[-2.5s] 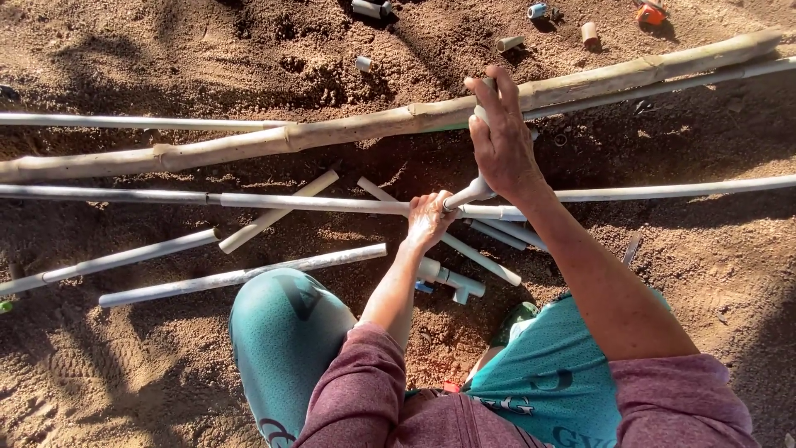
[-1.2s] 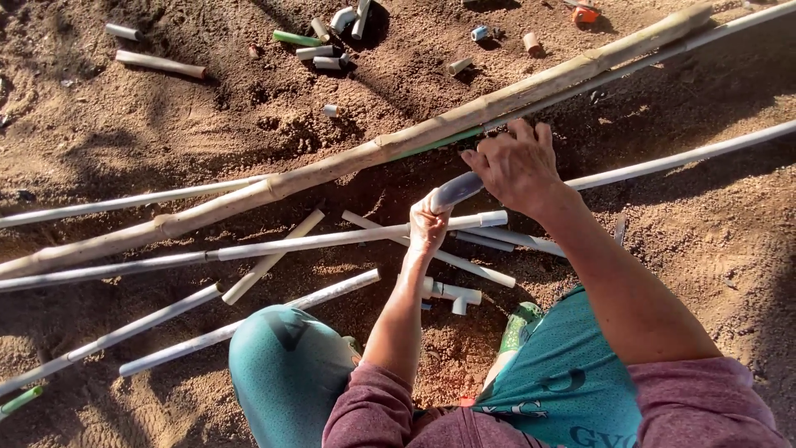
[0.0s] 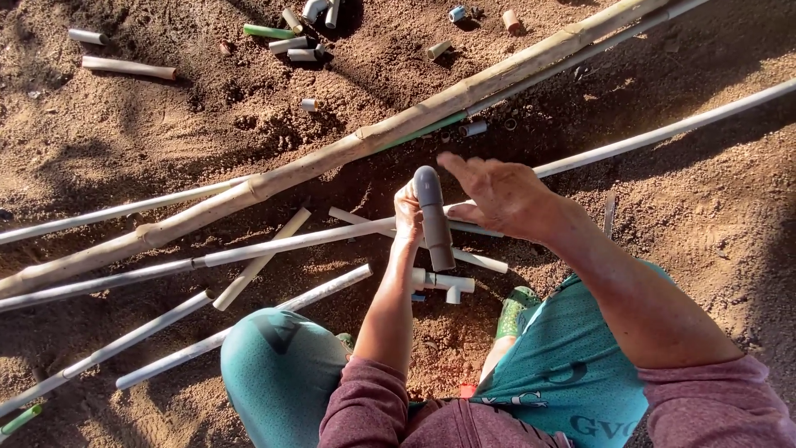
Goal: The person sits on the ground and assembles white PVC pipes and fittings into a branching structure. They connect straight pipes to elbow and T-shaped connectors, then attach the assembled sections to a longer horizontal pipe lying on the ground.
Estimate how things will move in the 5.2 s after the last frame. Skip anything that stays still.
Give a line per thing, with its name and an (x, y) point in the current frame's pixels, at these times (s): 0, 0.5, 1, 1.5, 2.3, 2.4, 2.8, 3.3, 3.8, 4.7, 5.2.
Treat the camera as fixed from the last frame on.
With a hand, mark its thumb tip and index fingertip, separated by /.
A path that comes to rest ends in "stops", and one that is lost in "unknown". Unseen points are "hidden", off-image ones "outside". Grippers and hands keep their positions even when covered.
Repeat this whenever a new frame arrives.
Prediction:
grey PVC elbow fitting with coupling: (432, 212) (390, 218) (389, 152) (380, 141) (394, 126) (395, 127) (394, 124) (388, 129) (389, 128) (386, 135) (377, 141)
long PVC pipe with T-connector and branch: (261, 250) (246, 250) (240, 251) (242, 254) (249, 251) (252, 250) (252, 250) (253, 246) (249, 248) (232, 261) (232, 261)
left hand: (451, 204)/(433, 196) (445, 201)/(433, 201) (435, 198)/(433, 203) (433, 198)/(434, 202) (431, 201)/(431, 206) (431, 200)/(429, 205) (434, 193)/(417, 200) (438, 190)/(424, 203) (434, 192)/(422, 205) (439, 196)/(436, 188) (440, 196)/(436, 186)
right hand: (452, 211)/(446, 174) (410, 213)/(410, 176) (400, 173)/(420, 154) (379, 161)/(379, 116) (392, 141)/(397, 103) (392, 141)/(395, 101) (403, 142)/(396, 98) (393, 151)/(383, 106) (394, 149)/(390, 103) (382, 159)/(386, 112) (381, 166)/(372, 123)

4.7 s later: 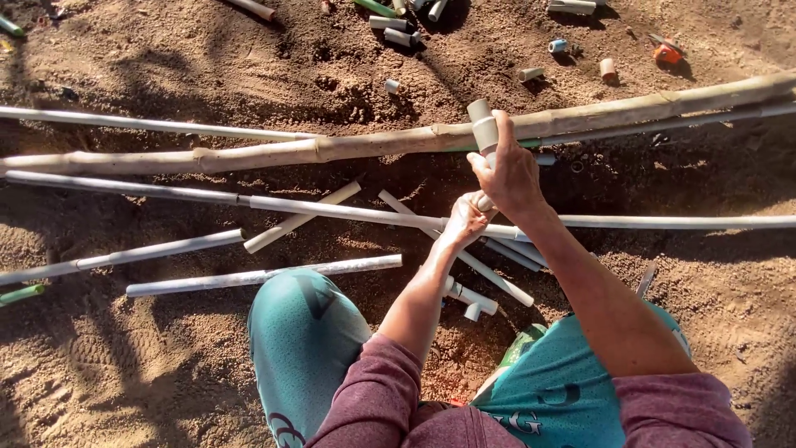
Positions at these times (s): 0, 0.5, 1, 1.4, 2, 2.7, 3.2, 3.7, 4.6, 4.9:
grey PVC elbow fitting with coupling: (485, 134) (475, 138) (493, 132) (495, 134) (516, 127) (496, 145) (507, 147) (515, 144) (500, 150) (497, 152)
long PVC pipe with T-connector and branch: (292, 205) (293, 205) (299, 205) (300, 202) (303, 200) (317, 204) (327, 205) (313, 202) (291, 212) (292, 216)
right hand: (472, 156)/(493, 113) (468, 162)/(477, 119) (474, 149)/(499, 112) (472, 137)/(490, 108) (497, 121)/(516, 107) (608, 121)/(608, 115) (493, 179)/(516, 175) (499, 173)/(513, 175) (496, 178)/(517, 166) (473, 165)/(493, 119)

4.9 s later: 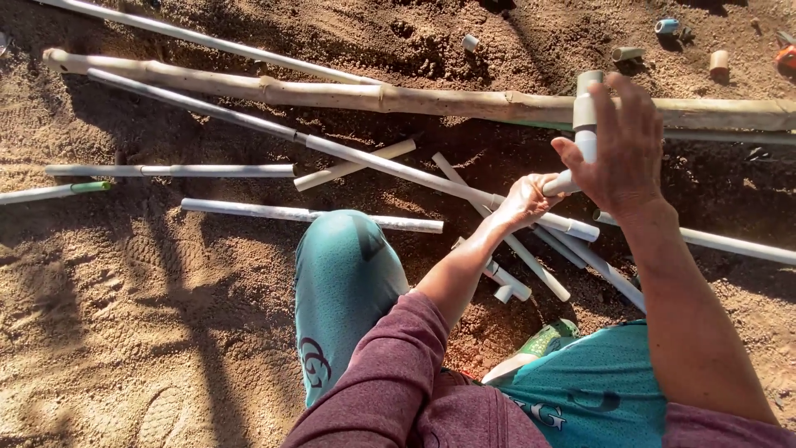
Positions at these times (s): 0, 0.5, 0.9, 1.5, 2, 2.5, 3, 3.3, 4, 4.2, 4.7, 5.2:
grey PVC elbow fitting with coupling: (586, 124) (596, 107) (592, 110) (591, 112) (588, 113) (593, 109) (602, 96) (608, 95) (619, 97) (620, 102) (609, 144) (616, 129)
long PVC pipe with T-connector and branch: (346, 153) (340, 150) (345, 158) (345, 156) (341, 153) (344, 148) (341, 172) (346, 170) (357, 165) (357, 164) (348, 158) (351, 158)
left hand: (561, 200)/(567, 190) (564, 198)/(565, 184) (561, 200)/(561, 188) (548, 202)/(541, 185) (499, 215)/(494, 198) (488, 208)/(485, 192) (501, 207)/(495, 195) (502, 208)/(498, 196) (508, 207)/(505, 193) (514, 214)/(514, 191) (539, 213)/(532, 203) (540, 213)/(535, 199)
right hand: (554, 135)/(592, 86) (542, 127)/(560, 96) (544, 132)/(557, 113) (540, 134)/(552, 117) (537, 134)/(549, 115) (538, 135)/(551, 114) (554, 131)/(560, 111) (563, 127)/(569, 108) (580, 120)/(582, 108) (581, 125)/(584, 113) (726, 84)/(740, 59) (605, 174)/(609, 162)

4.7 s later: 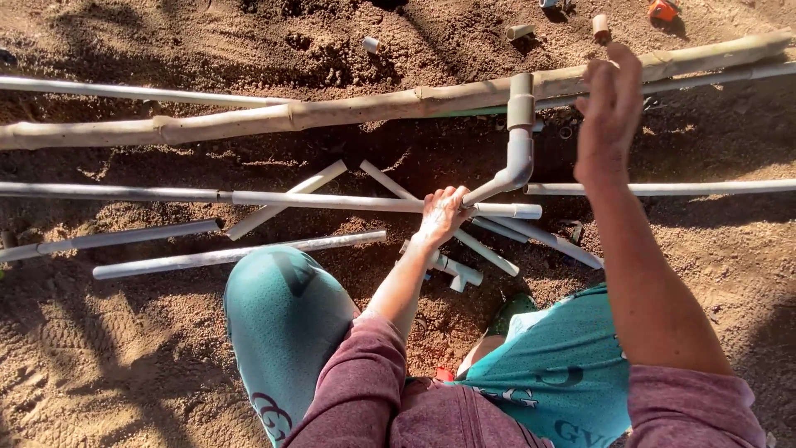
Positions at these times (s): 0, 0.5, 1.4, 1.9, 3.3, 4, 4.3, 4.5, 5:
grey PVC elbow fitting with coupling: (520, 131) (520, 122) (511, 101) (495, 103) (526, 39) (520, 23) stops
long PVC pipe with T-connector and branch: (274, 199) (273, 202) (272, 195) (257, 200) (299, 160) (297, 160) (293, 158) stops
left hand: (475, 209)/(466, 200) (477, 208)/(468, 196) (464, 190)/(457, 168) (347, 186)/(355, 201) (365, 157)/(372, 165) (367, 154)/(378, 160) (365, 154)/(375, 159) (367, 153)/(378, 158) (372, 153)/(385, 161)
right hand: (598, 70)/(604, 44) (521, 167)/(522, 153) (506, 141)/(506, 134) (493, 143)/(491, 137) (521, 74)/(518, 78) (507, 81)/(515, 62) (500, 79)/(507, 57) (501, 76)/(509, 55) (497, 72)/(512, 40)

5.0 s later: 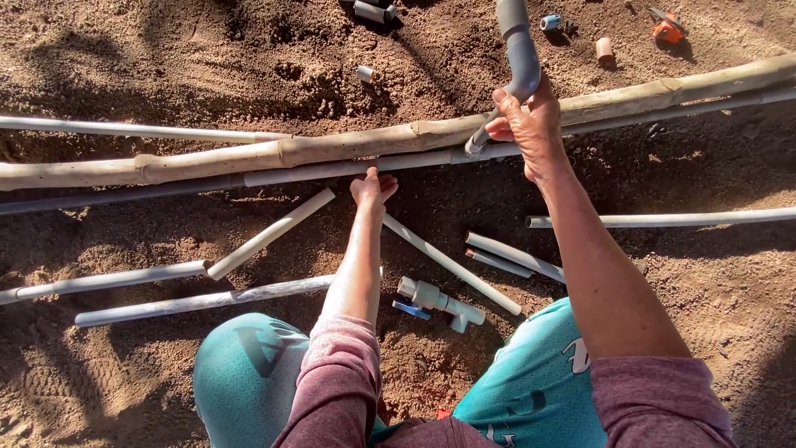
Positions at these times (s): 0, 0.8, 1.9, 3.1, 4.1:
grey PVC elbow fitting with coupling: (520, 47) (524, 71) stops
long PVC pipe with T-connector and branch: (289, 174) (309, 169) stops
short white PVC pipe: (446, 261) (446, 261) (446, 261) (445, 272) (487, 240)
left hand: (371, 168)/(384, 176) (475, 237)/(473, 243) (459, 277)/(461, 271) (468, 284)/(466, 271) (485, 202)/(482, 189)
right hand: (497, 96)/(512, 63) (623, 69)/(636, 48) (679, 107)/(696, 87) (648, 100)/(638, 96) (616, 126)/(615, 93)

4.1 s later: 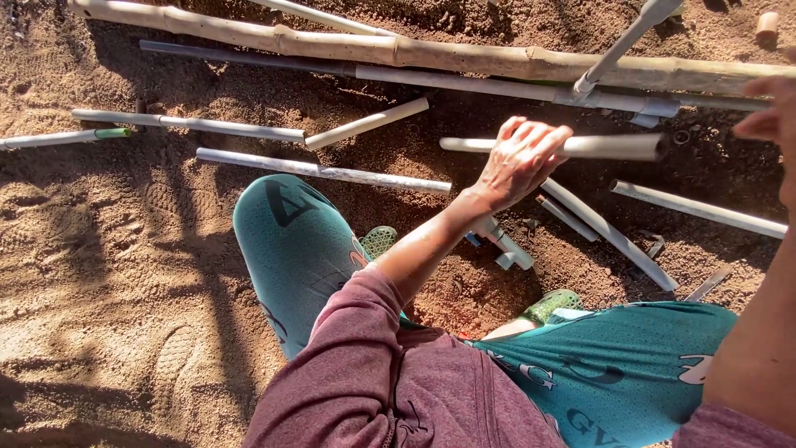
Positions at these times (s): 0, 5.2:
grey-white jointed PVC pipe: (189, 123) (149, 151)
left hand: (566, 149)/(568, 133) (283, 148)/(269, 164)

